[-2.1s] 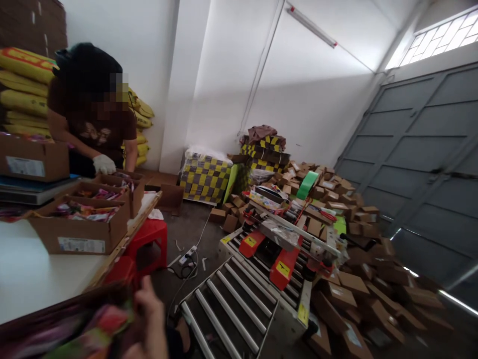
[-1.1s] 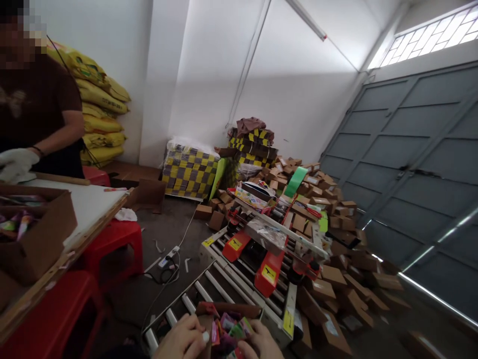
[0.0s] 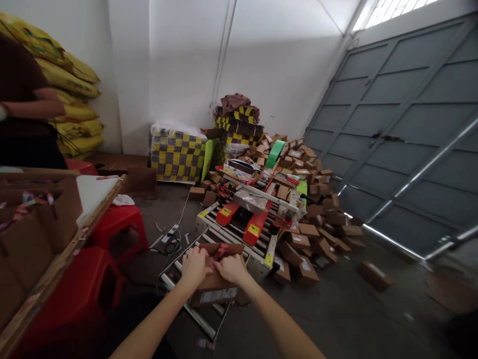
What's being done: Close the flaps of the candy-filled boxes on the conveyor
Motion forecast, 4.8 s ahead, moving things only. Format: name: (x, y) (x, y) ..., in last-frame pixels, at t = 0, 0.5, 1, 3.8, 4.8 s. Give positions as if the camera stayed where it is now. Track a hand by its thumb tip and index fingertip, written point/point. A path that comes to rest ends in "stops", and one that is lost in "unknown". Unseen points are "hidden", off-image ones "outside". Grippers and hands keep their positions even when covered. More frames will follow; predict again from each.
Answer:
candy-filled cardboard box: (217, 273) (219, 275) (221, 261) hidden hidden
candy-filled cardboard box: (9, 289) (9, 289) (9, 289) (231, 261) (232, 260)
left hand: (208, 271)/(205, 255) (213, 270)/(209, 269) (220, 268)/(212, 249) unknown
right hand: (214, 263)/(219, 272) (221, 275)/(227, 254) (228, 253)/(230, 252) (255, 257)/(251, 256) (249, 262)/(244, 256)

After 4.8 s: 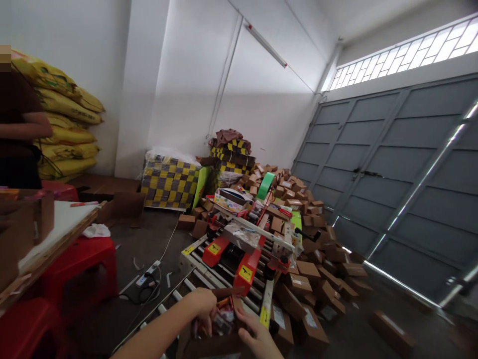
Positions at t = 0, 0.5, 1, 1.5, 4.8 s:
candy-filled cardboard box: (217, 324) (221, 337) (215, 322) (216, 310) hidden
candy-filled cardboard box: (9, 249) (9, 249) (9, 249) (9, 249) (204, 318)
left hand: (211, 335)/(207, 329) (213, 321)/(218, 312) (211, 323)/(209, 335) (209, 313)/(205, 290) (185, 327)/(177, 298)
right hand: (239, 327)/(233, 313) (235, 325)/(232, 318) (232, 316)/(239, 323) (232, 307)/(237, 289) (220, 307)/(221, 303)

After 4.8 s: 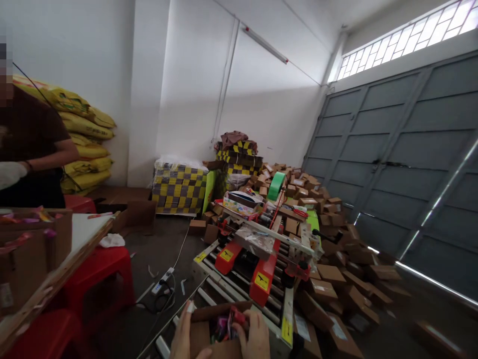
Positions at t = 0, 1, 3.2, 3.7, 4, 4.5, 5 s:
candy-filled cardboard box: (220, 334) (219, 347) hidden hidden hidden hidden hidden
candy-filled cardboard box: (19, 274) (19, 274) hidden hidden (209, 329) (210, 336) (213, 343)
left hand: (201, 344)/(191, 311) (209, 350)/(212, 335) unknown
right hand: (237, 322)/(238, 317) (227, 330)/(225, 333) unknown

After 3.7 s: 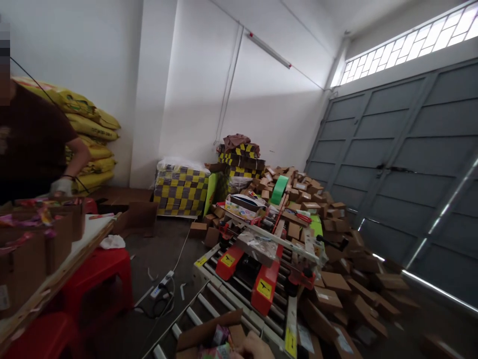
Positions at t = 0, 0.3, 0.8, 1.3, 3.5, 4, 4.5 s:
candy-filled cardboard box: hidden (210, 336) (210, 345) (213, 352) hidden hidden hidden
candy-filled cardboard box: (19, 271) (19, 271) (19, 271) (19, 271) outside (216, 357) (214, 341)

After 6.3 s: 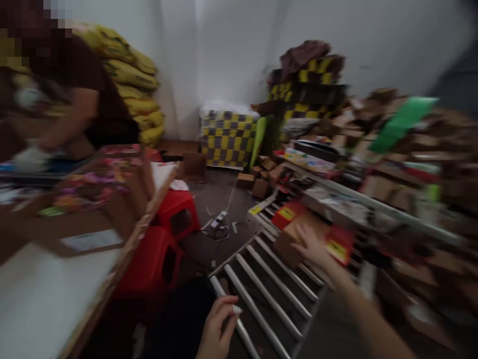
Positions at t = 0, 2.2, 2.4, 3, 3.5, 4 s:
candy-filled cardboard box: (84, 217) (315, 306) (314, 311) (313, 325) (318, 322) (318, 303)
right hand: (295, 245)/(297, 231) (321, 299)/(313, 294) unknown

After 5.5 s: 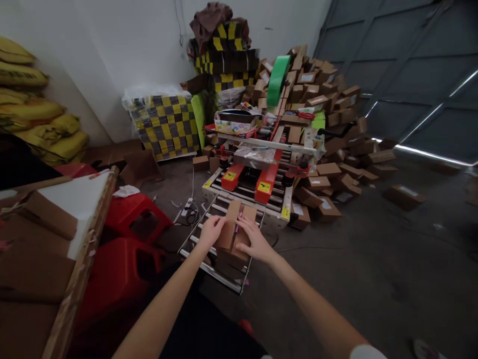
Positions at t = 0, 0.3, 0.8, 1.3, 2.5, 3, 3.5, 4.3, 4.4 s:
candy-filled cardboard box: (236, 230) (239, 231) (240, 223) (238, 193) hidden hidden hidden hidden hidden
candy-filled cardboard box: (26, 324) (26, 324) (26, 324) (26, 324) hidden hidden (234, 225) (236, 232) (238, 234)
left hand: (227, 220)/(229, 224) (234, 218)/(234, 212) (233, 217)/(230, 211) outside unknown
right hand: (235, 244)/(234, 223) (243, 229)/(243, 213) (232, 252)/(231, 219) (214, 210)/(217, 198) unknown

